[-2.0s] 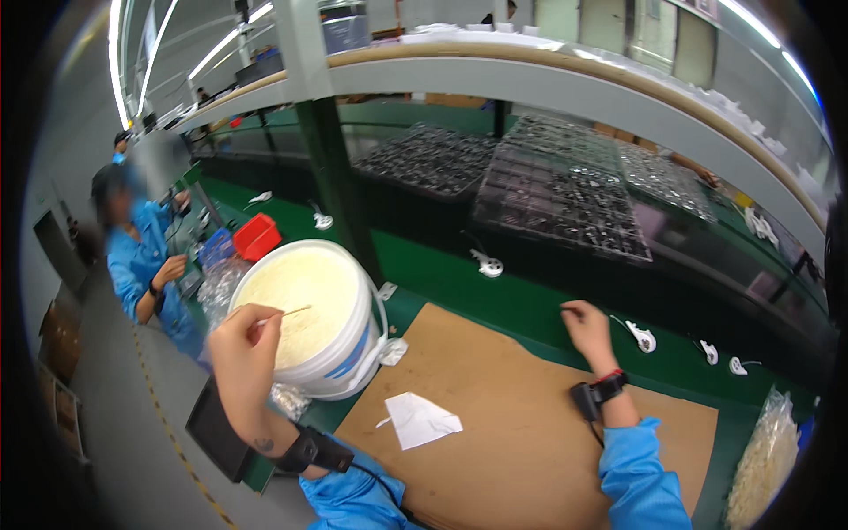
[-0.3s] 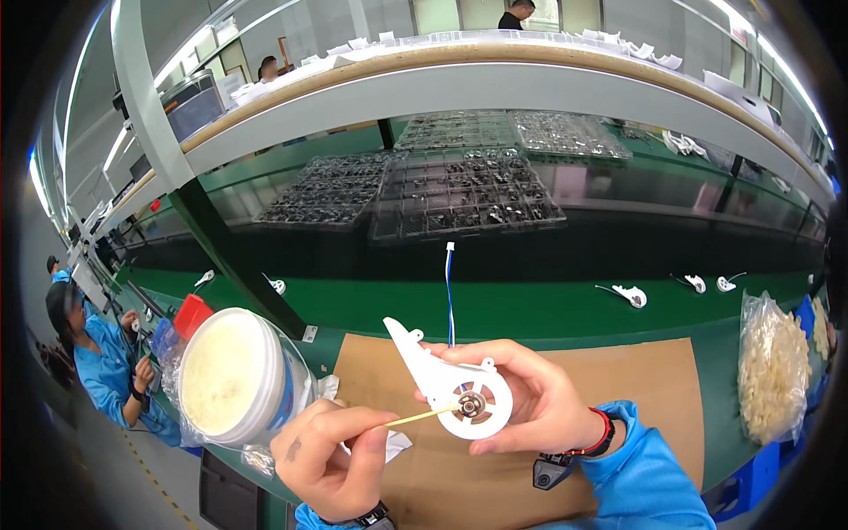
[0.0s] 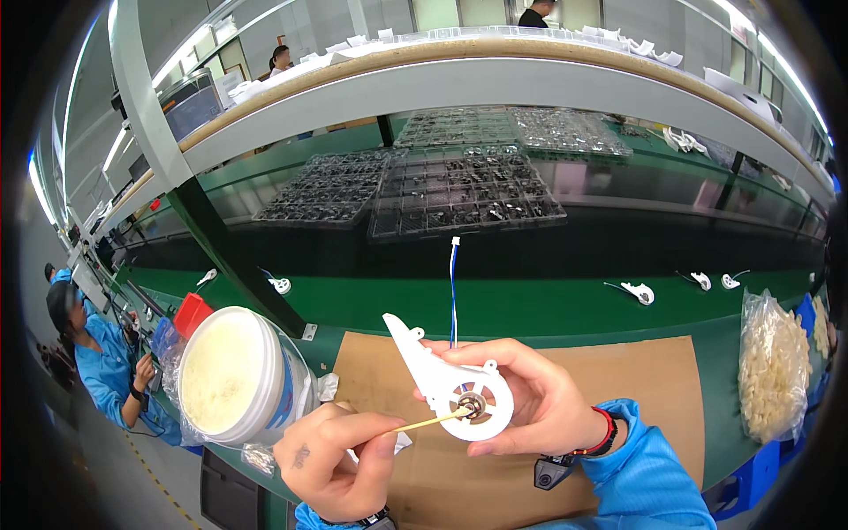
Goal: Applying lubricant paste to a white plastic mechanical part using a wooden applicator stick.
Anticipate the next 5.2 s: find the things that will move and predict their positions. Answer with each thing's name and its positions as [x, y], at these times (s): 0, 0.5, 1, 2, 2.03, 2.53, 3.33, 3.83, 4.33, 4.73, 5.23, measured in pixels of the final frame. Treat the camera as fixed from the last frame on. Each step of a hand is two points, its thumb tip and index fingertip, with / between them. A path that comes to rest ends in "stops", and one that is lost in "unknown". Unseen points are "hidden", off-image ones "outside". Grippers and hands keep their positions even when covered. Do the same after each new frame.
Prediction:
wooden applicator stick: [428, 423] [442, 422] [453, 422] [472, 419] [472, 420] [484, 406] [386, 404] [297, 383] [309, 372] [328, 371] [421, 391]
white plastic part with wire: [454, 388] hidden hidden [510, 380] [511, 381] [519, 373] [537, 303] [565, 294] [644, 295] stops
white plastic part with wire: [280, 284] [280, 284] [280, 284] [280, 284] [280, 284] [280, 284] [280, 284] [280, 284] [280, 284] [375, 311] [461, 344]
left hand: [387, 430]/[381, 422] [403, 432]/[393, 421] [424, 430]/[407, 419] [447, 427]/[424, 416] [446, 428]/[425, 417] [447, 416]/[443, 408] [363, 407]/[359, 401] [278, 397]/[275, 385] [283, 392]/[286, 390] [297, 390]/[299, 391] [392, 406]/[383, 403]

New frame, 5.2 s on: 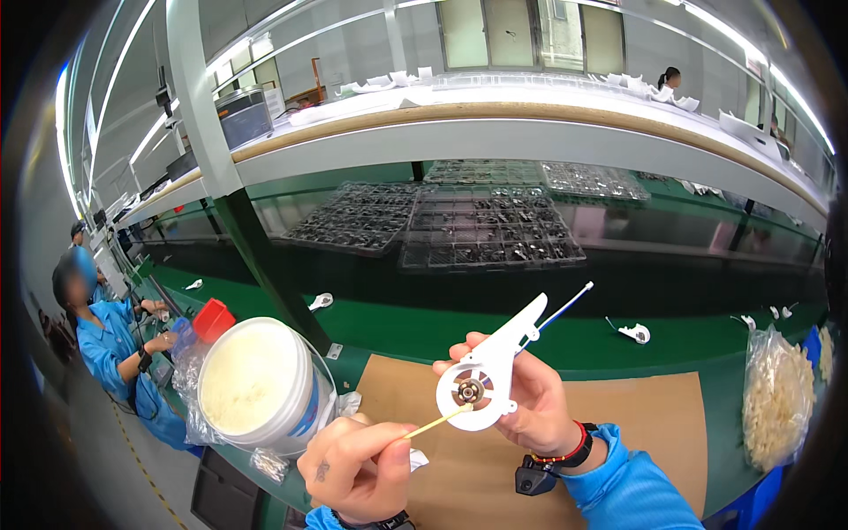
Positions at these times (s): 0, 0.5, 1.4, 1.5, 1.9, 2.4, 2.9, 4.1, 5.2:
wooden applicator stick: [436, 423] [441, 423] [438, 427] [437, 424] [312, 372] [259, 397] [262, 396] [354, 389] [465, 400]
white plastic part with wire: [486, 371] [499, 379] [490, 383] [490, 373] [461, 333] [553, 330] [582, 333] stops
white plastic part with wire: [321, 301] [321, 301] [321, 301] [321, 301] [321, 301] [321, 301] [321, 301] [420, 340] [471, 380]
left hand: [403, 435]/[392, 431] [411, 434]/[395, 426] [406, 441]/[388, 430] [403, 441]/[386, 430] [287, 392]/[282, 389] [247, 401]/[247, 398] [250, 402]/[249, 399] [327, 398]/[324, 390] [438, 412]/[430, 401]
right hand: [500, 418]/[467, 329] [509, 435]/[476, 339] [522, 432]/[469, 330] [521, 419]/[470, 323] [505, 325]/[483, 324] [582, 312]/[575, 319] [537, 320]/[539, 304] [428, 358]/[431, 316] [451, 428]/[502, 343]

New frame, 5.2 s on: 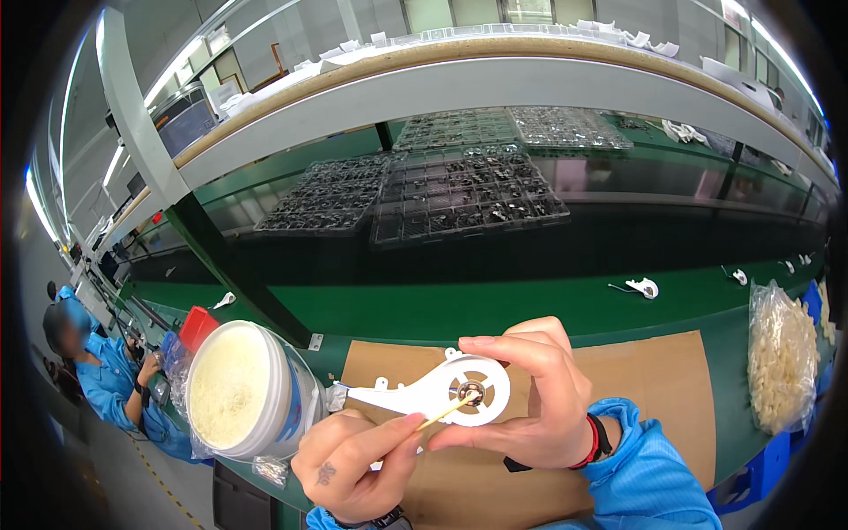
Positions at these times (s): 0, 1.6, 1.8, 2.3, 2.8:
wooden applicator stick: [445, 411] [448, 409] [451, 410] [449, 412] [374, 411]
white plastic part with wire: [448, 391] [452, 391] [450, 394] [444, 396] [444, 351]
left hand: [415, 427]/[402, 417] [412, 426]/[410, 413] [415, 428]/[417, 420] [410, 430]/[415, 428] [343, 427]/[337, 422]
right hand: [434, 442]/[482, 343] [440, 429]/[479, 344] [439, 432]/[475, 345] [440, 432]/[468, 350] [434, 376]/[459, 303]

